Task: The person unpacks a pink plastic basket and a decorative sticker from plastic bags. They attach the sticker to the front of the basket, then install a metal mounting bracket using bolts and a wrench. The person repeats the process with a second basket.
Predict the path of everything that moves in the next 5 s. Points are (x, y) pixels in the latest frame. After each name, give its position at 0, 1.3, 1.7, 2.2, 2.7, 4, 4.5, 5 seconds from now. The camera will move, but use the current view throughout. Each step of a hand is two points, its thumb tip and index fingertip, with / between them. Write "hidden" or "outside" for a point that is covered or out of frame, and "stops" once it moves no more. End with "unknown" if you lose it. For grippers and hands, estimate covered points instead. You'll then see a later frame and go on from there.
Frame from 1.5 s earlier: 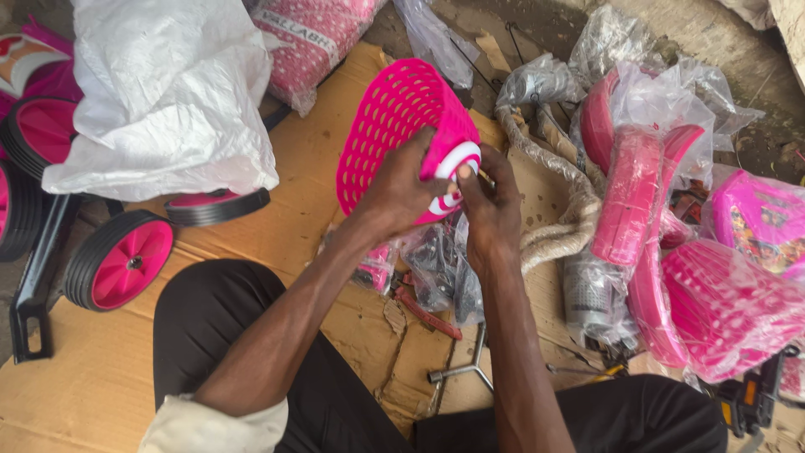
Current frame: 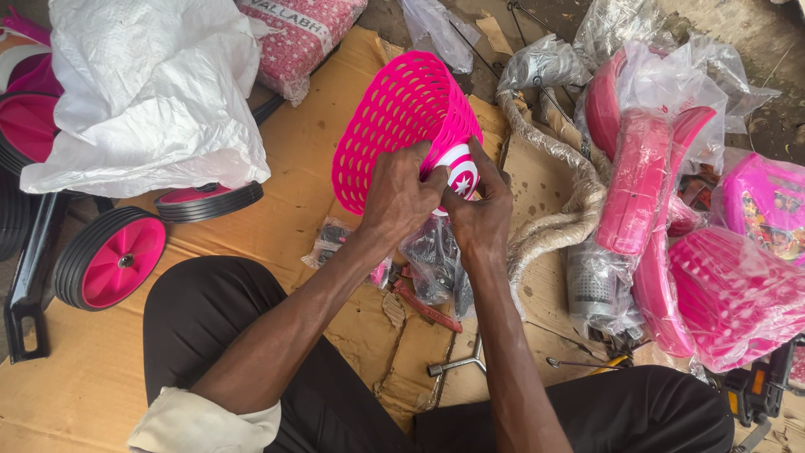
pink perforated plastic basket: (402, 128) (431, 102) (430, 103) (452, 109) (398, 149) (348, 138) (373, 129) (382, 129)
round white and pink star sticker: (457, 175) (440, 128) (434, 135) (444, 147) (410, 91) hidden hidden hidden
small silver bolt: hidden hidden hidden hidden hidden hidden (456, 188) (494, 172)
left hand: (441, 168)/(429, 170) (422, 129)/(421, 103) (421, 135)/(422, 110) (427, 145)/(431, 124) (386, 80)/(400, 75) (387, 138)/(380, 132) (402, 142)/(398, 134) (479, 185)/(477, 176)
right hand: (438, 184)/(470, 138) (474, 151)/(485, 146) (473, 158)/(522, 119) (469, 174)/(530, 91) (412, 225)/(493, 117) (450, 191)/(455, 194) (464, 196)/(457, 180) (492, 183)/(482, 181)

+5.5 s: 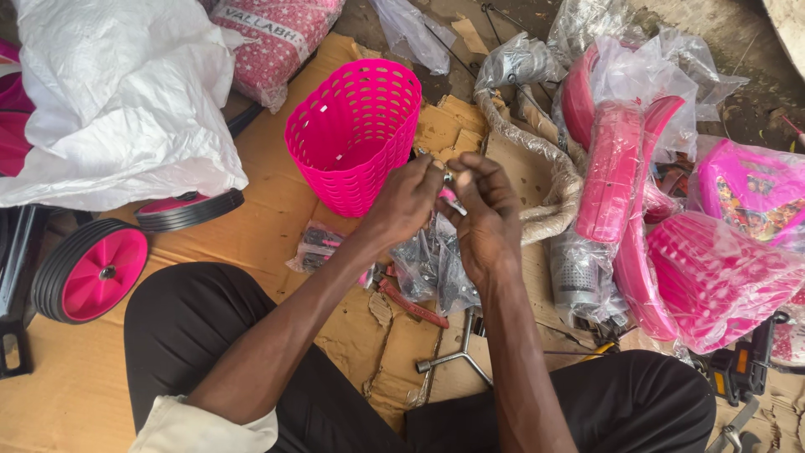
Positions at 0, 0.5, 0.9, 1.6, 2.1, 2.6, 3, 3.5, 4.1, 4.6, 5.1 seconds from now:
pink perforated plastic basket: (353, 136) (353, 136) (353, 136) (334, 123) (360, 132) (360, 132) (360, 132) (325, 121) (325, 128) stops
small silver bolt: (448, 177) (442, 175) hidden hidden (394, 127) (395, 126) hidden hidden hidden hidden (344, 107)
small flat silver plate: hidden hidden hidden hidden (422, 137) (393, 136) (368, 139) hidden hidden hidden hidden
left hand: (437, 167)/(435, 188) (435, 161)/(435, 185) (395, 126)/(384, 115) (328, 108)/(325, 85) (389, 128)/(390, 132) (393, 120)/(394, 136) (368, 112)/(368, 122) (340, 118)/(346, 114) (342, 110)/(348, 110) (341, 96)/(339, 123) (338, 123)/(345, 107)
right hand: (456, 183)/(455, 170) (456, 182)/(443, 175) (439, 190)/(438, 184) (390, 190)/(393, 185) (430, 154)/(431, 144) (386, 159)/(397, 133) (356, 177)/(414, 135) (302, 190)/(352, 124) (311, 189)/(352, 130) (316, 188)/(348, 133) (350, 184)/(361, 148)

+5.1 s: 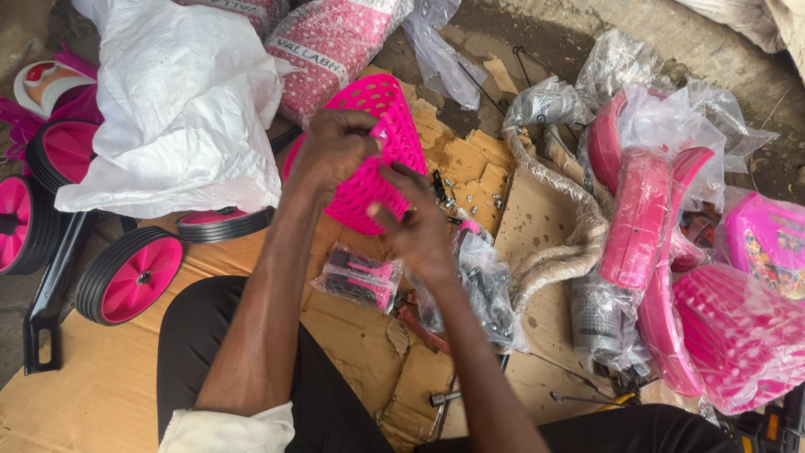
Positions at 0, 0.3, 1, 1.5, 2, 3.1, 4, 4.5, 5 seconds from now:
pink perforated plastic basket: (361, 154) (359, 156) (367, 160) (371, 165) (374, 167) stops
black metal mounting bracket: (439, 194) (439, 194) (418, 189) (394, 184) (408, 185) (417, 190) (413, 193) stops
small silver bolt: (382, 133) (378, 135) (401, 148) (411, 154) (415, 161) (425, 167) stops
left hand: (375, 148)/(383, 134) (373, 147)/(380, 131) (396, 155)/(400, 136) (404, 165)/(407, 150) (407, 173)/(413, 160) (424, 174)/(402, 146) (418, 179)/(407, 149) stops
right hand: (381, 207)/(395, 174) (451, 207)/(448, 202) (443, 191)/(442, 184) (423, 172)/(420, 171) (447, 177)/(439, 181) (426, 172)/(428, 164) (431, 173)/(433, 165) stops

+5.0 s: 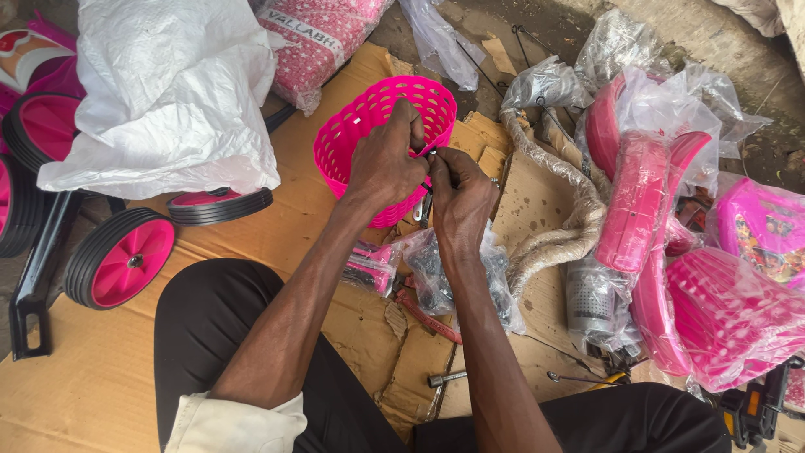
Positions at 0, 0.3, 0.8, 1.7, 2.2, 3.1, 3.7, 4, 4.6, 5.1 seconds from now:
right hand: (436, 160)/(438, 153) (437, 159)/(439, 154) (438, 162)/(440, 156) (437, 163)/(439, 155) (438, 159)/(439, 158) (437, 161)/(440, 157) (435, 165)/(439, 157) (435, 163)/(439, 157) (441, 154)/(441, 172) (437, 168)/(442, 160)

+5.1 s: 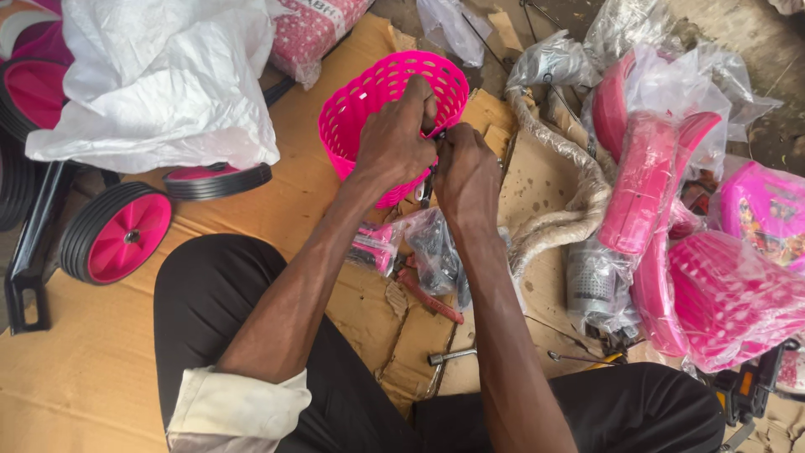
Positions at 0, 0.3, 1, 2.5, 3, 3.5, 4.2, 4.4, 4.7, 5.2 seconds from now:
pink perforated plastic basket: (392, 126) (391, 128) (387, 127) (390, 129) (390, 129) (390, 129) (405, 130) (400, 129) (409, 141) (413, 147)
black metal mounting bracket: (436, 151) (434, 154) (442, 166) (441, 186) (441, 186) (441, 186) (445, 176) (439, 158) (424, 137) (428, 140)
left hand: (423, 147)/(421, 114) (423, 146)/(421, 112) (424, 142)/(423, 110) (478, 136)/(480, 131) (481, 111)/(463, 124) (472, 122)/(451, 140) (440, 112)/(421, 116) (435, 113)/(415, 118) (399, 96)/(392, 115) (404, 100)/(399, 115)
right hand: (442, 147)/(448, 138) (444, 149)/(449, 144) (462, 141)/(458, 140) (494, 137)/(488, 133) (490, 139)/(482, 138) (484, 154)/(472, 142) (475, 167)/(474, 175) (455, 156)/(443, 161) (453, 136)/(445, 139) (455, 139)/(447, 140)

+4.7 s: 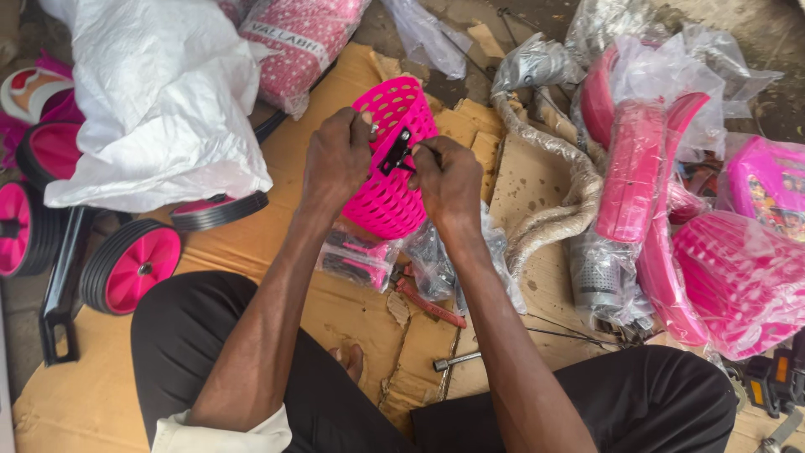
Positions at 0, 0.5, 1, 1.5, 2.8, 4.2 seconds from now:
black metal mounting bracket: (398, 154) (401, 156) (404, 157) (404, 157) (416, 155) (418, 158)
small silver bolt: (405, 135) (410, 140) (412, 141) (413, 140) (425, 140) (425, 143)
left hand: (364, 119)/(361, 137) (367, 123)/(367, 137) (381, 140)/(376, 155) (388, 149)/(391, 163) (402, 177)/(394, 167) (402, 177)/(400, 176)
right hand: (418, 150)/(413, 153) (420, 152)/(415, 155) (421, 151)/(418, 153) (422, 152)/(419, 155) (434, 153)/(431, 158) (434, 157)/(429, 163)

